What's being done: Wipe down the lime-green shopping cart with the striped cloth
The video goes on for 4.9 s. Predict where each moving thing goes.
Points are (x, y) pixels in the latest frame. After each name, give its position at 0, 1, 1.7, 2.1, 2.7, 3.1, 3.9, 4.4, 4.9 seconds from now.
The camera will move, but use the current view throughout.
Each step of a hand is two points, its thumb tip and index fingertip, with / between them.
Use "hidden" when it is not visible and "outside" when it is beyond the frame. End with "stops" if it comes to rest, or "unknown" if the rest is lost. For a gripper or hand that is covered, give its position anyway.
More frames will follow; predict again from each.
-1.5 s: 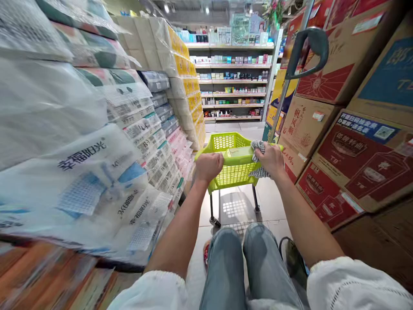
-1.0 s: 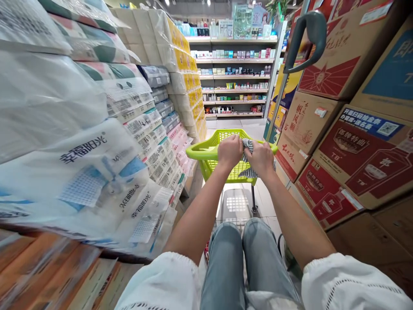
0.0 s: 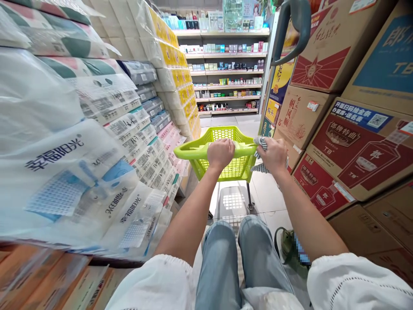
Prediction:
striped cloth: (263, 151) (260, 152) (263, 155) (252, 162) (254, 164) (246, 168) (243, 169) (247, 165) (247, 168)
left hand: (233, 141)/(230, 147) (234, 142)/(232, 147) (229, 143)/(228, 149) (222, 143)/(223, 143) (238, 151)/(235, 160) (236, 150)/(235, 158) (234, 151)/(233, 159) (233, 150)/(231, 159) (231, 149)/(228, 160)
right hand: (260, 146)/(262, 142) (256, 147)/(259, 143) (258, 145)/(260, 148) (249, 154)/(251, 155) (251, 153)/(249, 152) (246, 157)/(244, 152) (243, 158)/(242, 153) (248, 154)/(246, 150) (248, 161)/(248, 153)

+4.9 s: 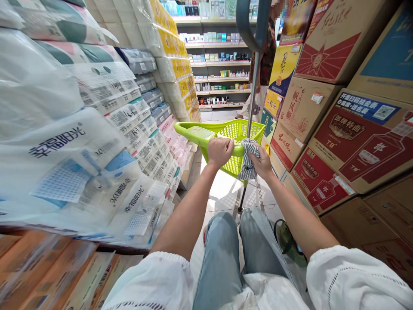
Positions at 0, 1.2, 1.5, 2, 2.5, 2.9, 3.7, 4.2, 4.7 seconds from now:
lime-green shopping cart: (230, 147) (235, 143) (236, 143) (238, 143) (238, 144) (238, 145) (237, 145) stops
striped cloth: (248, 159) (237, 148) (239, 150) (236, 133) (238, 130) (239, 144) (235, 147) (245, 156) (235, 157)
left hand: (233, 140)/(230, 151) (228, 141)/(224, 147) (224, 142)/(222, 146) (224, 140)/(222, 146) (224, 141)/(222, 146) (224, 141)/(223, 146) (222, 141)/(220, 146) (218, 141)/(217, 146) (224, 138)/(218, 143)
right hand: (250, 152)/(250, 144) (234, 138)/(234, 134) (232, 139)/(233, 136) (231, 120)/(232, 118) (232, 113)/(234, 111) (229, 132)/(231, 126) (227, 135)/(228, 131) (241, 146)/(246, 135) (235, 142)/(235, 143)

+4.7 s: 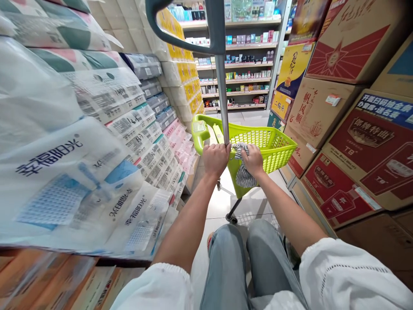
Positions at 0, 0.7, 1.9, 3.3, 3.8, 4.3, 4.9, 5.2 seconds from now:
striped cloth: (243, 165) (233, 168) (247, 170) (238, 176) (253, 176) (237, 176) (241, 177) (242, 176)
left hand: (231, 146)/(225, 152) (226, 146)/(221, 152) (219, 147)/(215, 152) (233, 152)/(230, 156) (230, 153)/(228, 158) stops
right hand: (243, 150)/(242, 150) (229, 153)/(229, 147) (246, 154)/(247, 148) (234, 158)/(236, 150) (251, 162)/(253, 155) (232, 161)/(234, 154) (240, 159)/(242, 153) (240, 162)/(241, 154)

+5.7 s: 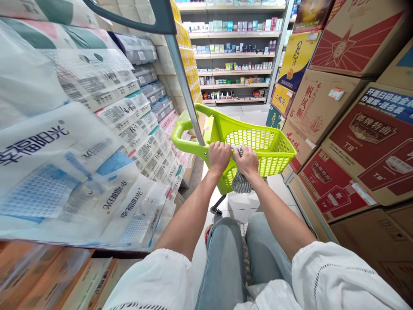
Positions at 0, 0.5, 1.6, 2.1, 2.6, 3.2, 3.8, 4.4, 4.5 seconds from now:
striped cloth: (239, 172) (258, 172) (263, 172) (258, 171) (263, 171) (266, 173) (250, 172) (259, 173) (249, 172)
left hand: (231, 147)/(228, 151) (230, 146)/(227, 151) (236, 148)/(235, 150) (242, 149)/(240, 154) stops
right hand: (236, 151)/(240, 147) (255, 153)/(257, 152) (257, 152)/(260, 152) (254, 155)/(256, 151) (262, 153)/(264, 151) (263, 155)/(265, 151) (244, 153)/(247, 150) (257, 153)/(259, 151) (247, 153)/(250, 150)

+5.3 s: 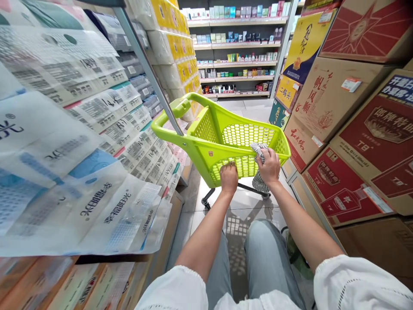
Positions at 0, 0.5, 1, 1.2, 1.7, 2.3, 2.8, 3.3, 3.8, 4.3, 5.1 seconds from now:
lime-green shopping cart: (227, 143) (227, 142) (225, 143) (225, 142) (224, 142) (225, 143) (224, 142) (224, 143) (219, 140) (220, 137) (222, 141)
striped cloth: (259, 168) (249, 157) (250, 168) (248, 157) (253, 168) (248, 160) (251, 165) (254, 169) (251, 162) (248, 162) (258, 170)
left hand: (236, 169)/(235, 162) (236, 163)/(237, 163) (235, 163)/(236, 162) (234, 162)/(236, 162) (233, 163)/(235, 160) (234, 162)/(234, 164) (233, 162)/(234, 163) (233, 162)/(234, 163) (228, 160)/(228, 159) (238, 161)/(239, 160) (240, 159)/(241, 157)
right hand: (260, 156)/(262, 150) (245, 160)/(243, 153) (246, 169)/(243, 166) (246, 155)/(244, 149) (242, 170)/(240, 168) (244, 160)/(242, 156) (245, 162)/(242, 158) (246, 171)/(243, 167) (251, 160)/(247, 155) (245, 160)/(248, 154) (248, 170)/(245, 168)

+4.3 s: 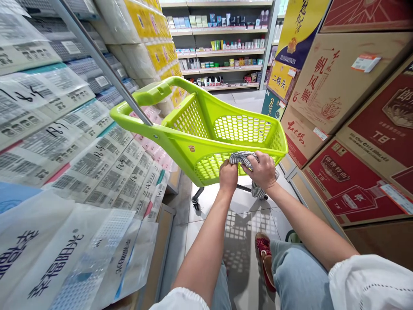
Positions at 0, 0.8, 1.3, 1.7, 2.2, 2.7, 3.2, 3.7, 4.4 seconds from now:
lime-green shopping cart: (212, 138) (214, 142) (212, 144) stops
striped cloth: (250, 167) (261, 175) (258, 165) (261, 176) (259, 162) (261, 176) (259, 166) (261, 170) (271, 132)
right hand: (247, 166)/(249, 158) (250, 176)/(246, 174) (253, 165)/(248, 162) (250, 175)/(247, 174) (255, 161)/(251, 157) (250, 176)/(247, 174) (254, 166)/(250, 162) (255, 171)/(250, 167) (273, 126)/(282, 111)

